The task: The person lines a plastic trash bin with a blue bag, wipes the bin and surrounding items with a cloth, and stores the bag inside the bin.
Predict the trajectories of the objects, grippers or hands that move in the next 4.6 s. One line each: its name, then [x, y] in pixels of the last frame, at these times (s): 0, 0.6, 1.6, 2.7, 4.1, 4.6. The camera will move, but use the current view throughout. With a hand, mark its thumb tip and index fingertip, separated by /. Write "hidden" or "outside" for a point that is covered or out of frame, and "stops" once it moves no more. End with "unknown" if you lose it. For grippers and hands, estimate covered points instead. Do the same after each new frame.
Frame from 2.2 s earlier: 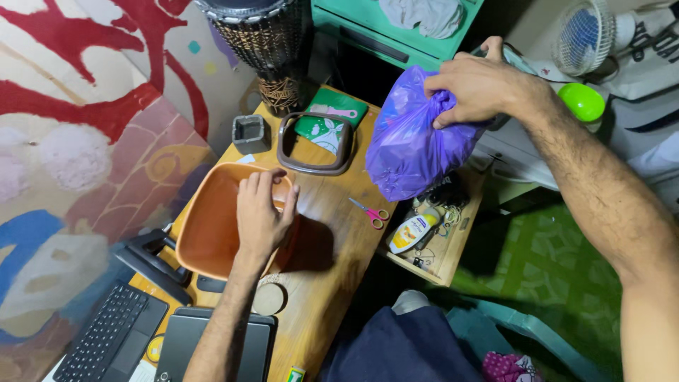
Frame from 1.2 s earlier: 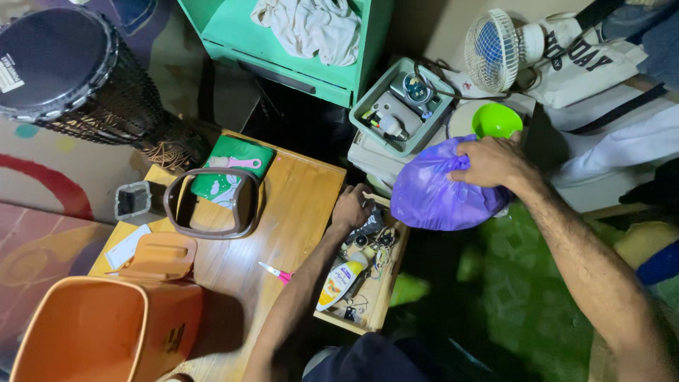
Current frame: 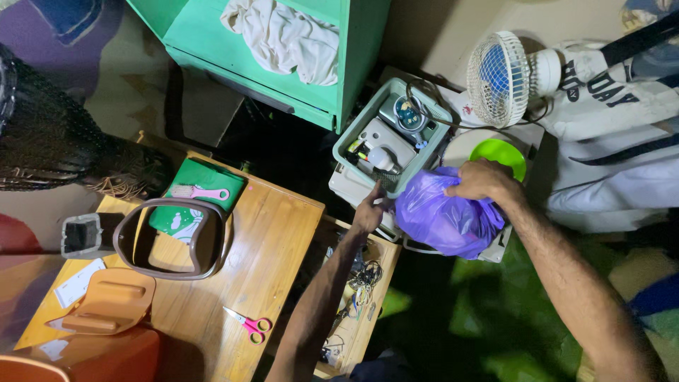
filled purple plastic bag: [448, 212] [449, 211] [453, 226] [436, 238] [383, 239] [447, 254]
left hand: [388, 202]/[378, 182] [393, 200]/[388, 186] [380, 203]/[380, 181] [361, 268]/[360, 251] [341, 257]/[340, 250] [369, 234]/[369, 232]
right hand: [449, 196]/[465, 185] [444, 193]/[458, 178] [461, 212]/[475, 207] [451, 227]/[455, 211] [392, 230]/[399, 218] [464, 247]/[473, 233]

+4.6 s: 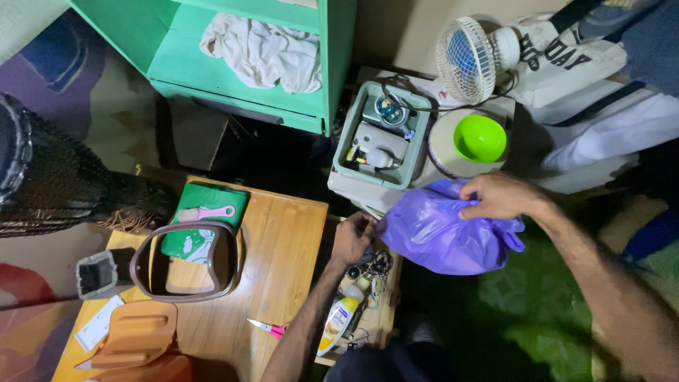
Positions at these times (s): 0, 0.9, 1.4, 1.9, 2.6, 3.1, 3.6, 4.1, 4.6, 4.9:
filled purple plastic bag: [449, 228] [558, 171] [566, 164] [562, 147] [516, 123] [497, 117] [494, 112] [510, 112] [505, 122] [505, 122]
round cream container topped with a green bowl: [473, 141] [473, 141] [458, 137] [448, 148] [439, 173] [442, 172] [440, 174] [431, 184] stops
left hand: [374, 224]/[374, 223] [436, 176]/[420, 177] [437, 164]/[420, 174] [426, 176]/[414, 185] [414, 197]/[398, 203] [420, 196]/[408, 205] [417, 196]/[392, 201] [398, 203]/[388, 207] [372, 206]/[365, 211] [374, 209]/[361, 200]
right hand: [463, 218]/[468, 205] [570, 171]/[578, 162] [579, 162]/[587, 152] [568, 138]/[575, 130] [523, 111]/[535, 102] [502, 106]/[508, 97] [491, 103]/[503, 85] [474, 100]/[482, 86] [374, 177]/[371, 175] [362, 191]/[360, 192]

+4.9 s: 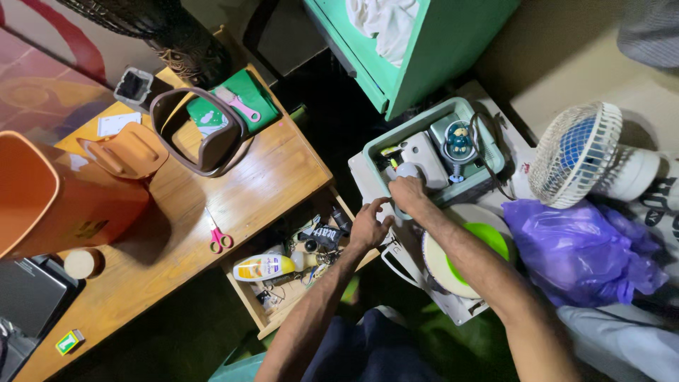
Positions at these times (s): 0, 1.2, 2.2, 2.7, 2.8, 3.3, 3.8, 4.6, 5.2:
black pen: hidden [410, 184] [337, 211] [227, 250] [193, 262] [177, 251] [178, 242] [169, 230] [169, 230]
left hand: [391, 217]/[388, 200] [388, 204]/[384, 198] [339, 203]/[344, 199] [243, 235]/[248, 233] [212, 246]/[219, 244] [185, 270]/[185, 261] [186, 261]/[189, 255] [190, 242]/[189, 253] [259, 202]/[257, 202]
right hand: [400, 192]/[397, 191] [416, 179]/[414, 184] [352, 207]/[353, 197] [252, 245]/[254, 235] [220, 254]/[225, 248] [199, 246]/[207, 242] [199, 241]/[207, 234] [215, 230]/[221, 224] [283, 191]/[291, 184]

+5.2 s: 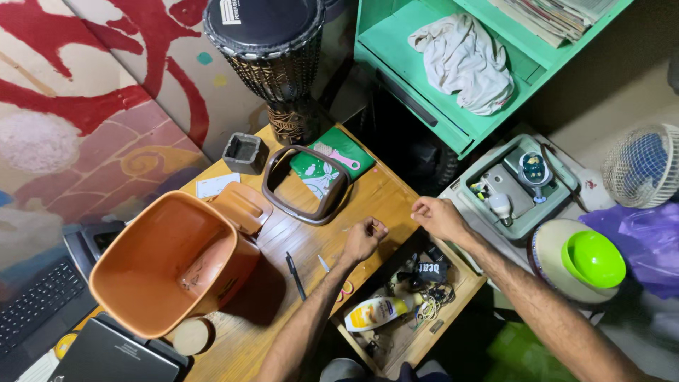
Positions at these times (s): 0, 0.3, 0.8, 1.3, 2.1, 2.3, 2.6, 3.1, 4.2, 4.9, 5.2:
left hand: [386, 230]/[380, 231] [408, 193]/[396, 208] [422, 139]/[415, 143] [426, 110]/[403, 115] [419, 100]/[405, 112] [419, 100]/[407, 113] [418, 103]/[405, 114] [416, 107]/[406, 119] [429, 117]/[405, 122] stops
right hand: [413, 216]/[416, 210] [429, 165]/[431, 158] [435, 131]/[435, 123] [443, 115]/[439, 103] [430, 103]/[429, 89] [430, 103]/[430, 89] [431, 102]/[430, 89] [435, 101]/[434, 87] [447, 119]/[428, 108] [441, 123]/[434, 112] [440, 123]/[436, 113]

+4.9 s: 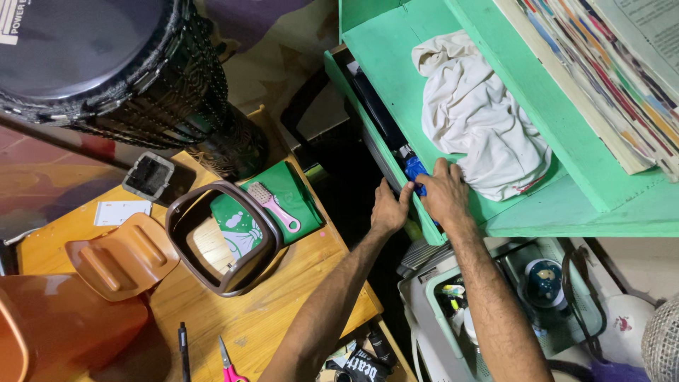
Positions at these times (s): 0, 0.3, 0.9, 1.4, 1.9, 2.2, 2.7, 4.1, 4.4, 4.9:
blue plastic bag: [417, 174] [417, 175] [415, 173] [414, 173] [419, 183] [426, 197] [428, 199] outside outside [137, 381]
left hand: [412, 184]/[382, 176] [412, 185]/[383, 176] [411, 186]/[386, 176] [410, 186]/[383, 177] [411, 200]/[383, 183] [421, 207]/[401, 186] [423, 213]/[407, 191] outside/[158, 376] outside outside/[134, 363]
right hand: [422, 200]/[417, 183] [420, 199]/[418, 184] [420, 194]/[423, 189] [422, 191]/[423, 184] [427, 197]/[429, 196] [440, 198]/[444, 199] [457, 207]/[458, 209] outside outside outside/[196, 346]

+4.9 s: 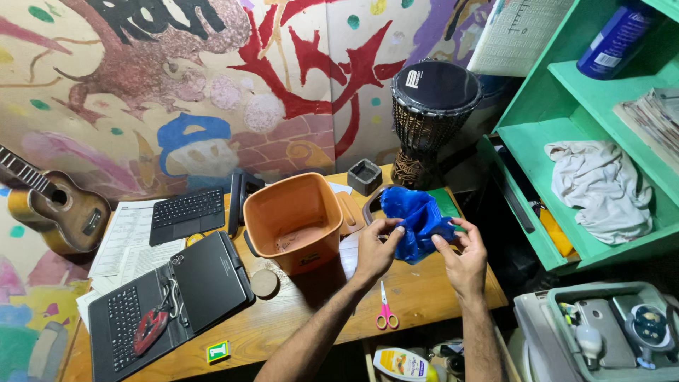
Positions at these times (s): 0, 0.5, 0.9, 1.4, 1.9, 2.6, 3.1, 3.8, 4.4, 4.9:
blue plastic bag: [417, 223] [426, 209] [402, 191] [296, 166] [243, 160] [256, 181] [257, 180] [234, 176] [220, 195] [227, 201]
left hand: [402, 230]/[403, 222] [401, 208]/[401, 203] [371, 188]/[375, 182] [260, 165]/[265, 158] [199, 162]/[203, 154] [171, 152]/[177, 149] [176, 152]/[184, 149] [192, 157]/[200, 153] [190, 165]/[203, 163] [222, 193]/[226, 182]
right hand: [435, 237]/[451, 218] [456, 227]/[471, 209] [432, 211]/[451, 191] [342, 181]/[352, 162] [312, 167]/[318, 146] [342, 157]/[354, 138] [331, 155]/[348, 130] [214, 180]/[219, 153] [208, 190]/[214, 181] [219, 178]/[228, 169]

